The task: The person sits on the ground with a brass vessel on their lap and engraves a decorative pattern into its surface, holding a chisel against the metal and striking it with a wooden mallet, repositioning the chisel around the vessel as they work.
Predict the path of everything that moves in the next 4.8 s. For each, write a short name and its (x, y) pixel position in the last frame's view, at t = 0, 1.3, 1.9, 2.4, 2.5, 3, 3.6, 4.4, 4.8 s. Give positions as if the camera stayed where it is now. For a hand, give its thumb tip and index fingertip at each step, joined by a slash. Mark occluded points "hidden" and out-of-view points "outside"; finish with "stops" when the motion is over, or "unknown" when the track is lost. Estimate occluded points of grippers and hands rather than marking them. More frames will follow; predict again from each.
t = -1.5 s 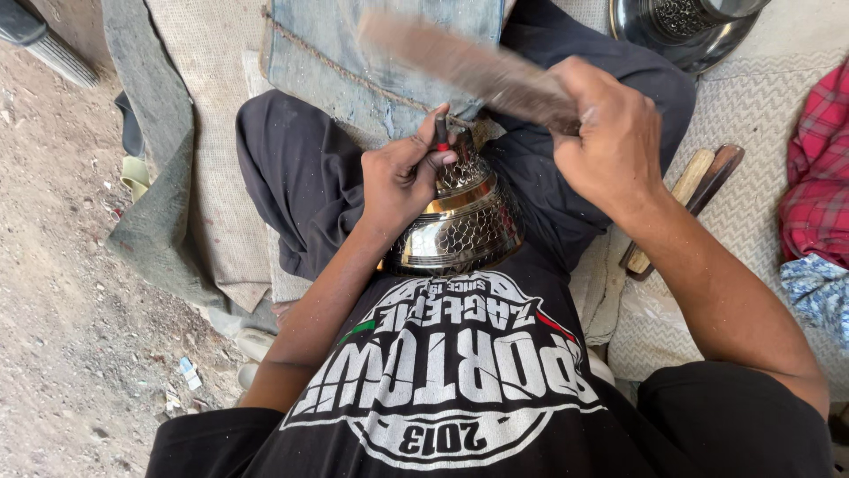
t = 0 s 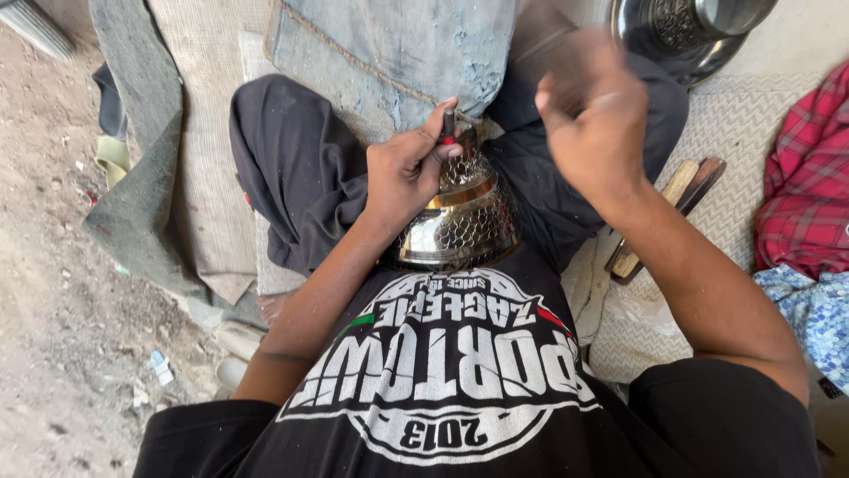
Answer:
wooden mallet stick: (550, 46) (532, 89) (519, 45) (575, 39) (503, 103) (499, 89) (513, 99) (492, 67) (528, 87)
left hand: (455, 145)/(449, 104) (460, 153)/(460, 102) (460, 149)/(458, 125) (459, 149)/(458, 127) (458, 148)/(458, 131) (452, 148)/(453, 138) (457, 150)/(451, 143) (451, 144)/(447, 138) (463, 157)/(458, 141)
right hand: (552, 104)/(547, 69) (591, 121)/(576, 80) (554, 101)/(554, 65) (546, 89)/(551, 51) (553, 106)/(539, 72) (553, 114)/(540, 88) (566, 119)/(550, 80) (546, 117)/(547, 86) (591, 120)/(578, 84)

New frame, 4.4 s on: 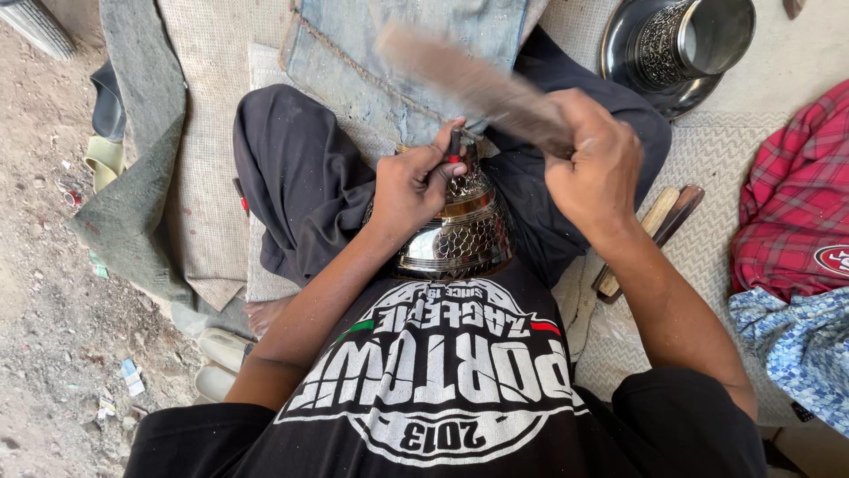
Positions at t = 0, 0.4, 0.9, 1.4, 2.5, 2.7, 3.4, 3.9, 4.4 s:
wooden mallet stick: (497, 96) (529, 115) (508, 77) (512, 132) (481, 98) (485, 106) (513, 118) (573, 126) (539, 120)
small chisel with red band: (454, 150) (458, 160) (456, 158) (453, 161) (439, 152) (437, 152) (440, 155) (456, 150) (472, 151)
left hand: (453, 163)/(450, 158) (465, 177)/(460, 161) (461, 173)/(459, 160) (458, 175)/(456, 158) (446, 170)/(442, 144) (445, 169)/(443, 146) (443, 169)/(443, 147) (455, 176)/(457, 145) (472, 176)/(482, 146)
right hand: (545, 144)/(547, 116) (585, 149)/(575, 115) (552, 135)/(544, 107) (558, 145)/(547, 126) (536, 122)/(524, 96) (541, 125)/(530, 104) (564, 133)/(543, 108) (523, 195)/(550, 170) (559, 178)/(573, 143)

